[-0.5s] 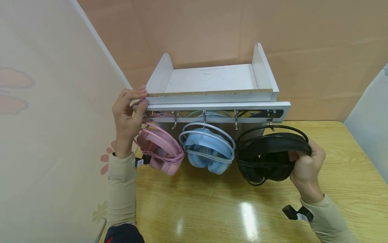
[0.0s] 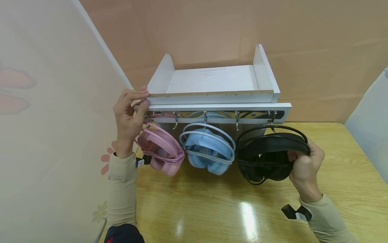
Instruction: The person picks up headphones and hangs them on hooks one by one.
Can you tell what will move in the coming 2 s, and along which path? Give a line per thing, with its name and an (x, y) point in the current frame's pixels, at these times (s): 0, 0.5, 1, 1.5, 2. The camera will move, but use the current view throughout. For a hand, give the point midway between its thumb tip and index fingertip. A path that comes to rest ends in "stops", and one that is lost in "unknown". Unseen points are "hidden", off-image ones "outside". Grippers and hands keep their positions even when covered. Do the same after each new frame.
right hand: (300, 147) (297, 145) (290, 144) (291, 145) unknown

